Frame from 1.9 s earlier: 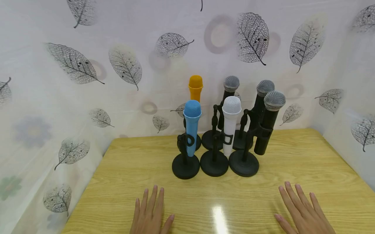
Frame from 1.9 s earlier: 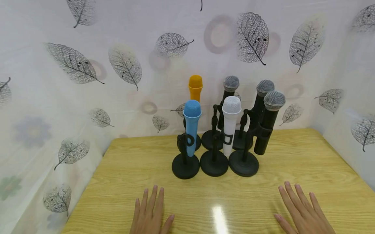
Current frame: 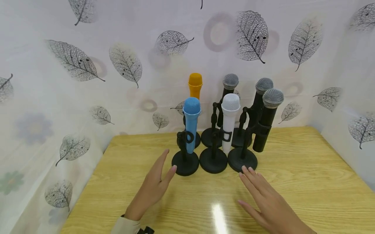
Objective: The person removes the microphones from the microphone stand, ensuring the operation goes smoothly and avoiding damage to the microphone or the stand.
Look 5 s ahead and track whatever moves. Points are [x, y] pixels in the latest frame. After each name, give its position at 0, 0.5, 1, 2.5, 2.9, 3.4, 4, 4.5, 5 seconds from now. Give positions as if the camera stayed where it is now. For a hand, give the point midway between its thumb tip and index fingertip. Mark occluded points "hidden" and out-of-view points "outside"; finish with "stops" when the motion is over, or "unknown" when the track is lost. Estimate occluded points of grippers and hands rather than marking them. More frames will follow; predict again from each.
blue microphone: [191, 124] [191, 124] [191, 124] [191, 126] [193, 132] [196, 137] [202, 143] [206, 146] [207, 147]
black microphone stand: [185, 153] [185, 153] [185, 153] [186, 156] [187, 162] [189, 168] [192, 173] [196, 177] [197, 178]
left hand: [172, 157] [176, 143] [181, 135] [184, 145] [186, 149] [188, 155] [193, 160] [195, 164] [197, 164]
right hand: [238, 188] [225, 180] [217, 173] [216, 169] [217, 168] [217, 167] [216, 165] [216, 164] [214, 159]

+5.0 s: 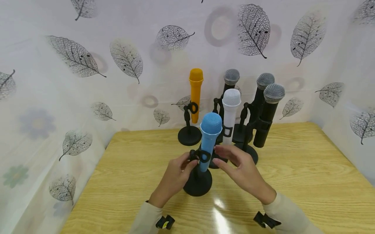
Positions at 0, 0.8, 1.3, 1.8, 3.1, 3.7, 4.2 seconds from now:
blue microphone: [208, 142] [209, 143] [214, 144] [217, 144] [218, 144] [219, 143] [219, 141]
left hand: [198, 160] [198, 154] [202, 156] [205, 155] stops
right hand: [215, 155] [212, 148] [213, 146] [214, 145] stops

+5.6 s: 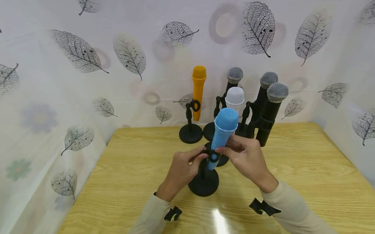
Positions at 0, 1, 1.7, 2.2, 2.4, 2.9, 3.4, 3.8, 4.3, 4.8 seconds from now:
blue microphone: [220, 138] [222, 134] [225, 129] [227, 127] [227, 126] [237, 118] [249, 116] [253, 119] [254, 130] [252, 142]
left hand: [208, 154] [208, 155] [208, 154] [208, 153] [208, 153] [208, 153] [209, 154] [208, 157] [208, 165] [208, 171]
right hand: [218, 144] [221, 139] [223, 135] [223, 134] [224, 132] [235, 125] [244, 123] [249, 126] [252, 135] [252, 144]

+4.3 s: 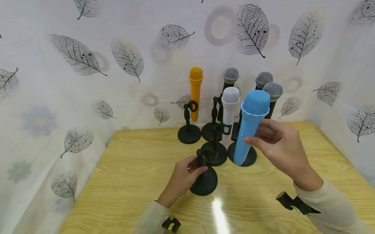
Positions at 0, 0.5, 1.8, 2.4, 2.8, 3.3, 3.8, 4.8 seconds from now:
blue microphone: [249, 128] [248, 141] [254, 175] [262, 181] [270, 184] [278, 181] [282, 180] [283, 173]
black microphone stand: [203, 171] [203, 171] [186, 165] [177, 159] [173, 157] [168, 152] [166, 150] [159, 142]
left hand: [206, 164] [206, 170] [188, 168] [179, 163] [175, 159] [170, 154] [167, 152] [160, 144]
right hand: [247, 133] [248, 142] [250, 167] [258, 171] [266, 173] [274, 169] [279, 168] [280, 163]

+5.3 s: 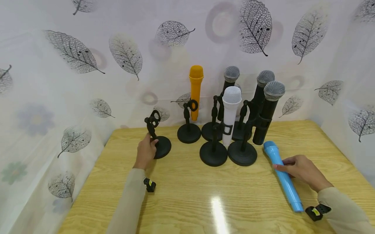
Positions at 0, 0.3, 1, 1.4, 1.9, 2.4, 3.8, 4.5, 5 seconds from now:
orange microphone: [196, 92] [196, 92] [196, 92] [196, 92] [196, 92] [196, 92] [195, 93] [194, 98] [193, 103]
black microphone stand: [187, 122] [187, 122] [187, 122] [187, 122] [187, 122] [187, 122] [188, 124] [186, 129] [185, 134]
left hand: [156, 138] [156, 138] [155, 143] [164, 149] [181, 137] [184, 119] [188, 112] [187, 120] [186, 125]
right hand: [280, 165] [280, 164] [284, 164] [285, 161] [272, 165] [255, 171] unknown

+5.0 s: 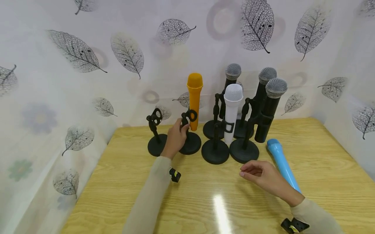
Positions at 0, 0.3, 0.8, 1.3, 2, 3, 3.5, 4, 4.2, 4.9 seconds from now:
orange microphone: [195, 101] [194, 104] [194, 109] [194, 115] [198, 123] [209, 132] [216, 135] [222, 137] [224, 137] [230, 139]
black microphone stand: [187, 132] [187, 135] [186, 140] [186, 147] [189, 156] [196, 164] [202, 167] [206, 169] [207, 170] [212, 171]
left hand: [188, 123] [187, 125] [187, 132] [187, 139] [190, 150] [199, 157] [205, 159] [209, 161] [210, 162] [216, 163]
right hand: [241, 172] [240, 171] [238, 170] [237, 169] [234, 163] [226, 155] [221, 148] [219, 143] [219, 142] [227, 144]

